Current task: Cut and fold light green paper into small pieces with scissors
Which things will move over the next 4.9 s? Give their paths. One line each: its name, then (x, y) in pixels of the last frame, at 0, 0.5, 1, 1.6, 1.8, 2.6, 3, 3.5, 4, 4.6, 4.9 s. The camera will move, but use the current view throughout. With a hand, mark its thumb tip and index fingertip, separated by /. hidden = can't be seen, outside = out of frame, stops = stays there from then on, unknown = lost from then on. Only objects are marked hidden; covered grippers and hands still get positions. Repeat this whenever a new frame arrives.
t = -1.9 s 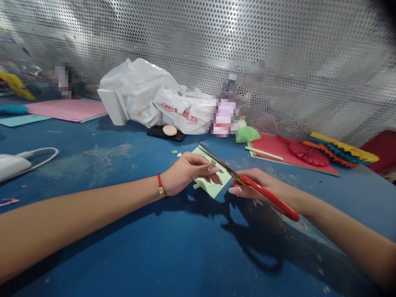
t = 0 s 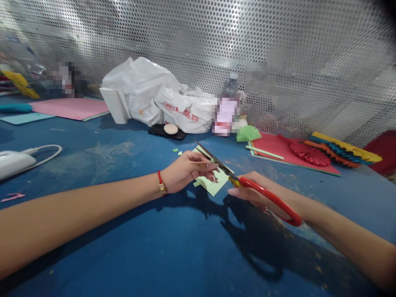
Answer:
red and yellow scissors: (239, 181) (239, 180) (246, 165) (246, 161) stops
tiny folded green paper piece: (217, 166) (215, 165) (214, 164) (222, 177) (223, 185) (223, 192) (223, 191) (223, 190) (222, 188) (222, 183) (223, 185)
left hand: (220, 166)/(211, 171) (215, 168)/(210, 167) (218, 165)/(213, 168) (223, 180)/(219, 180) (223, 187)/(219, 191) (222, 194)/(219, 198) (224, 193)/(218, 198) (225, 192)/(220, 197) (222, 190)/(218, 196) (221, 183)/(219, 191) (221, 188)/(218, 194)
right hand: (227, 195)/(251, 199) (227, 195)/(253, 199) (232, 172)/(253, 185) (233, 170)/(235, 176) (226, 187)/(229, 193) (226, 194)/(228, 196) (226, 193)/(228, 196) (226, 193)/(226, 189) (229, 195)/(225, 188) (232, 195)/(227, 192) (234, 193)/(225, 187)

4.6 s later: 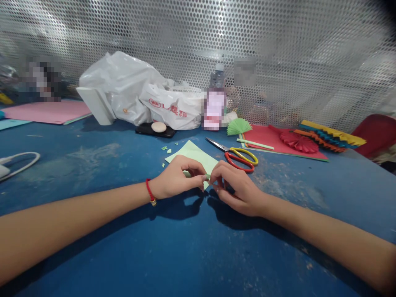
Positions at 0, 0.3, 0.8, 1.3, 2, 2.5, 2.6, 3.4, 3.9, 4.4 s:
tiny folded green paper piece: (209, 178) (210, 180) (209, 179) (209, 179) (209, 176) (209, 177) (208, 173) (207, 167) hidden hidden
small green paper rectangle: (204, 184) (204, 184) (204, 184) (204, 184) (204, 184) (204, 184) (204, 184) (204, 182) (206, 187) (211, 192)
left hand: (207, 178)/(206, 186) (207, 183)/(205, 189) (208, 181)/(206, 186) (207, 179)/(206, 185) (209, 177)/(207, 183) (207, 177)/(206, 183) (206, 172)/(205, 178) (211, 166)/(204, 175) (214, 179)/(203, 189) (216, 187)/(208, 198)
right hand: (219, 189)/(213, 186) (221, 187)/(212, 182) (222, 187)/(211, 180) (222, 188)/(212, 183) (220, 186)/(211, 177) (220, 187)/(210, 180) (221, 186)/(209, 176) (214, 175)/(214, 176) (206, 187)/(209, 192) (207, 202)/(223, 203)

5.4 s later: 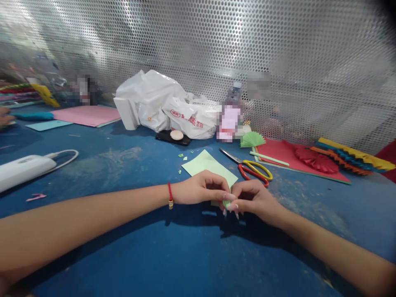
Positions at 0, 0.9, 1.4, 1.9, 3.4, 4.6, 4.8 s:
left hand: (235, 199)/(229, 204) (231, 181)/(227, 190) (229, 192)/(225, 196) (224, 181)/(224, 186) (222, 185)/(223, 189) (231, 188)/(222, 185) (232, 189)/(223, 187)
right hand: (228, 208)/(234, 209) (231, 179)/(231, 175) (228, 187)/(231, 189) (237, 186)/(231, 180) (234, 183)/(232, 184) (239, 182)/(231, 186) (240, 183)/(231, 187)

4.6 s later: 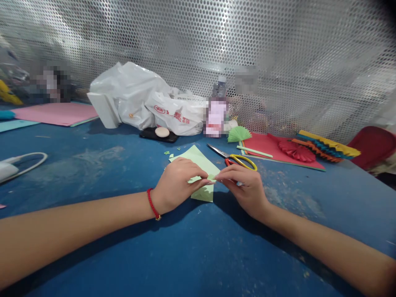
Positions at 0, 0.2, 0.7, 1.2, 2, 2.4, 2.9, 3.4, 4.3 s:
left hand: (214, 183)/(207, 180) (215, 183)/(207, 183) (214, 184)/(209, 187) (211, 186)/(211, 187) (207, 183)/(208, 184) (206, 183)/(207, 184) (207, 184)/(207, 186) (208, 187)/(207, 189) (211, 188)/(211, 189)
right hand: (222, 177)/(214, 181) (223, 177)/(214, 182) (220, 181)/(213, 182) (220, 178)/(220, 179) (219, 180)/(216, 181) (220, 181)/(215, 183) (218, 183)/(221, 179) (218, 184)/(219, 181) (217, 184)/(224, 178)

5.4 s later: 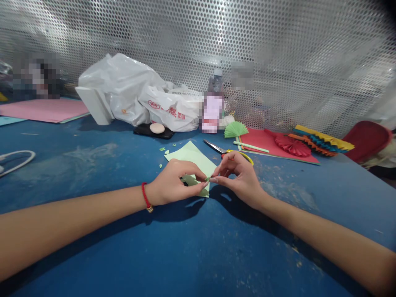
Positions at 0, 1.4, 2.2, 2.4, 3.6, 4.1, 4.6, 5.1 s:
tiny folded green paper piece: (209, 180) (207, 181) (160, 127) (163, 130) (172, 142) (173, 146) hidden hidden
left hand: (206, 184)/(207, 184) (207, 180)/(204, 184) (160, 122)/(159, 130) (165, 129)/(161, 136) (174, 142)/(174, 143) (174, 146)/(171, 145) (171, 138)/(175, 142) (169, 143)/(176, 141)
right hand: (210, 178)/(224, 167) (210, 179)/(229, 168) (211, 177)/(220, 162) (211, 177)/(220, 163) (210, 177)/(217, 163) stops

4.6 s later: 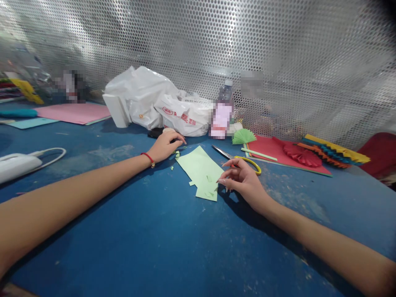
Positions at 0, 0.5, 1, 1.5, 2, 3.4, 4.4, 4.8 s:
left hand: (183, 142)/(186, 145) (181, 146)/(187, 145) (172, 167)/(159, 164) (180, 170)/(165, 171) unknown
right hand: (220, 181)/(226, 167) (221, 181)/(226, 167) (220, 180)/(226, 168) (221, 181)/(225, 168) (221, 181)/(225, 167) (215, 192)/(218, 194) (214, 190)/(223, 191) (217, 181)/(226, 188)

